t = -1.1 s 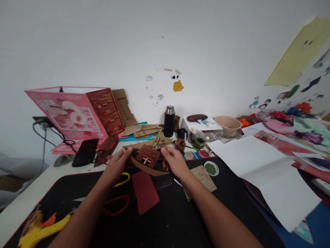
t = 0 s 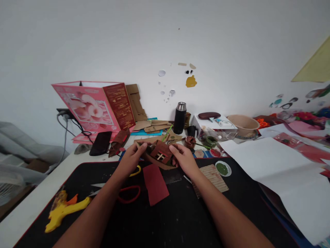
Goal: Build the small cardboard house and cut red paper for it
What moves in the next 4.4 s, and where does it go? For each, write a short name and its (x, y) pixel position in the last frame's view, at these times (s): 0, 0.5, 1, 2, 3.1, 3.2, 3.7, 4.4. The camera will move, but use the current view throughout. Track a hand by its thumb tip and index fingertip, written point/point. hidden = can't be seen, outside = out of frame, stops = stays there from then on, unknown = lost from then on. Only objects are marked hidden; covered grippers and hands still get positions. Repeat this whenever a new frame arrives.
small brown cardboard house: (160, 155) (155, 150) (158, 152) (157, 151) (136, 142) (137, 142) stops
left hand: (148, 142)/(150, 145) (142, 139)/(144, 141) (146, 141)/(146, 142) (145, 143)/(146, 143) (130, 145)/(125, 145) (132, 147)/(126, 146) (136, 153)/(127, 145) (145, 160)/(143, 157)
right hand: (168, 146)/(167, 150) (172, 143)/(169, 148) (168, 146)/(166, 147) (167, 147)/(166, 149) (166, 149)/(164, 151) (165, 150)/(163, 152) (162, 152)/(162, 153) (162, 155)/(161, 156)

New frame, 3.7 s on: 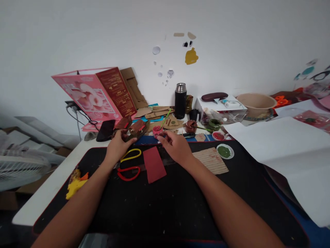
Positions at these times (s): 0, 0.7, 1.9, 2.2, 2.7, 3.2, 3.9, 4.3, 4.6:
red paper rectangle: (154, 164) (154, 164) (151, 162) (152, 157) (156, 155) (156, 160) stops
left hand: (136, 138)/(128, 131) (142, 143)/(141, 141) (147, 144)/(144, 142) (132, 135)/(131, 137) (133, 136)/(134, 142) (145, 144)/(145, 146) (147, 148)/(149, 148) (148, 148)/(149, 149) (146, 146)/(146, 148)
right hand: (157, 136)/(159, 137) (159, 139)/(158, 140) (153, 147)/(155, 151) (154, 144)/(158, 149) (159, 142)/(163, 148) (159, 147)/(164, 152) stops

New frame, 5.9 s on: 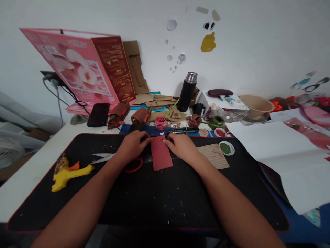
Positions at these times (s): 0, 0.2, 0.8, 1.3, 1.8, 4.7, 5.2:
red paper rectangle: (161, 153) (161, 153) (161, 153) (161, 153) (161, 153) (168, 146) (168, 146)
right hand: (164, 140)/(168, 143) (164, 141)/(168, 143) (164, 141)/(168, 142) (164, 141)/(168, 143) (164, 140)/(167, 142) (228, 126)/(228, 126) (230, 125)/(229, 125)

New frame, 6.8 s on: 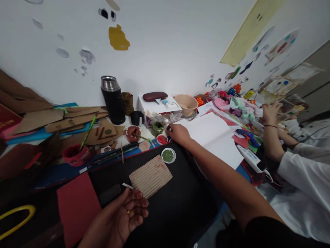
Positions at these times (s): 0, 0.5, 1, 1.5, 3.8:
small green paint pot: (157, 128) (157, 128) (157, 128) (157, 128) (169, 127)
tiny gold bead: (128, 212) (131, 213) (133, 215) (133, 216) (130, 216)
left hand: (134, 189)/(137, 195) (136, 191)/(140, 197) (139, 193)/(142, 201) (138, 193)/(144, 200) (138, 197)/(136, 199)

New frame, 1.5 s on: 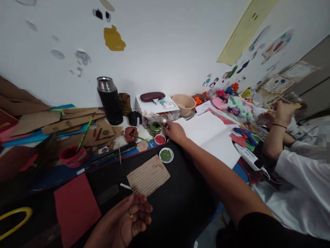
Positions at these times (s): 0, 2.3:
small green paint pot: (155, 128) (167, 127)
left hand: (135, 194)/(142, 200) (136, 197)/(133, 200)

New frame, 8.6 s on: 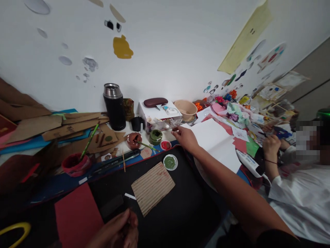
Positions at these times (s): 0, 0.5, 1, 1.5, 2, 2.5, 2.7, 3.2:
right hand: (172, 132)/(172, 131) (173, 132)/(173, 131) (173, 131)/(173, 130) (155, 169)/(159, 169) outside outside/(87, 245) (75, 225)/(77, 221) (74, 202)/(74, 201)

